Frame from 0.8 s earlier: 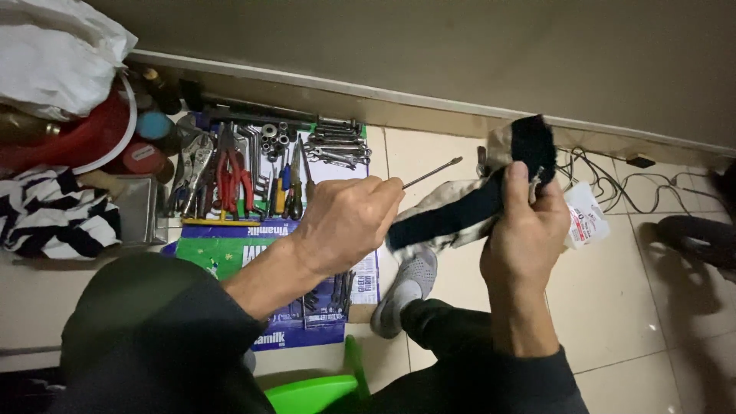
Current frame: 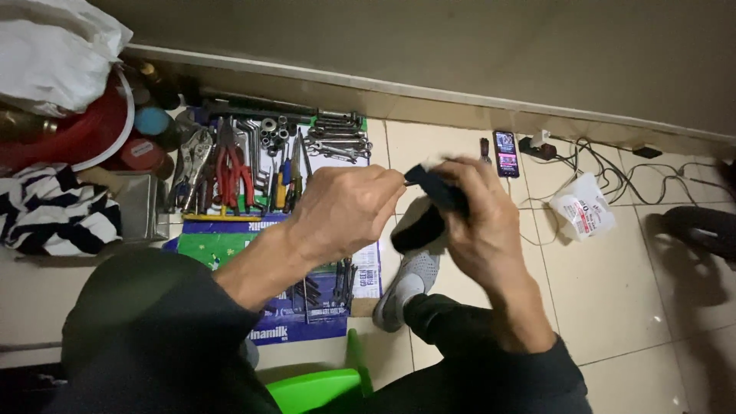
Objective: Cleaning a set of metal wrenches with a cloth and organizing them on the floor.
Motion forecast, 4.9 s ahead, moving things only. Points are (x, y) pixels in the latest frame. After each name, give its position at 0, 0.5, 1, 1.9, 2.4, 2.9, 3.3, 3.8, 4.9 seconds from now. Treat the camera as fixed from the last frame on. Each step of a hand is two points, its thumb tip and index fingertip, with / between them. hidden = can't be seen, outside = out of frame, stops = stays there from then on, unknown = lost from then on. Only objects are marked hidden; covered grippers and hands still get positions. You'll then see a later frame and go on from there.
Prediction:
small metal open-end wrench: (408, 183) (407, 159) (417, 163) (424, 188) (435, 206) (437, 198) (437, 206) (438, 192) (417, 184)
small black and white rag: (435, 205) (397, 254) (419, 213) (430, 217) (448, 229) (461, 205) (451, 217) (450, 215) (463, 204)
left hand: (397, 186)/(402, 189) (412, 175)/(412, 169) (400, 175)/(417, 175) (404, 203)/(422, 197) (413, 219)/(431, 210) (420, 216)/(426, 198) (429, 223)/(437, 204) (417, 205)/(434, 206) (400, 186)/(413, 205)
right hand: (437, 195)/(432, 166) (409, 198)/(408, 181) (438, 187)/(432, 162) (440, 192)/(438, 159) (458, 184)/(459, 165) (482, 167)/(491, 146) (466, 170)/(475, 155) (452, 176)/(463, 162) (488, 176)/(494, 156)

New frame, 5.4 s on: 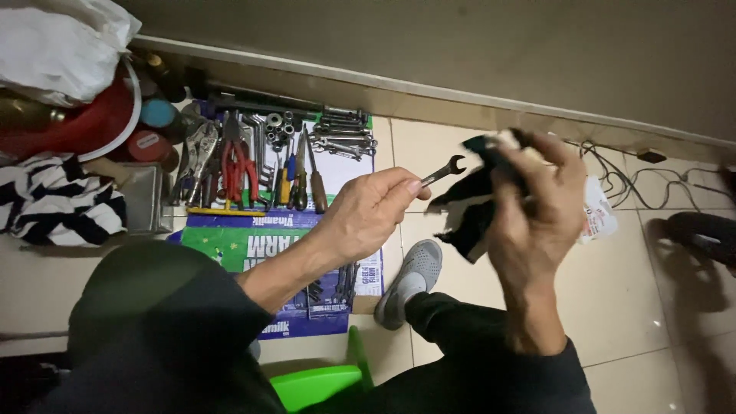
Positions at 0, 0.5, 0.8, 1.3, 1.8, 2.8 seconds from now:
small metal open-end wrench: (428, 181) (385, 184) (412, 207) (428, 195) stops
small black and white rag: (476, 198) (507, 210) (477, 225) (426, 234) (453, 224) (445, 214)
left hand: (410, 182)/(425, 201) (382, 192)/(392, 198) (408, 228)/(403, 203) (417, 231)/(419, 225) (415, 218)/(424, 195) (422, 222)/(429, 204)
right hand: (500, 163)/(502, 145) (535, 176)/(540, 161) (486, 195)/(483, 179) (432, 219)/(426, 202) (457, 194)/(458, 168) (455, 188)/(451, 176)

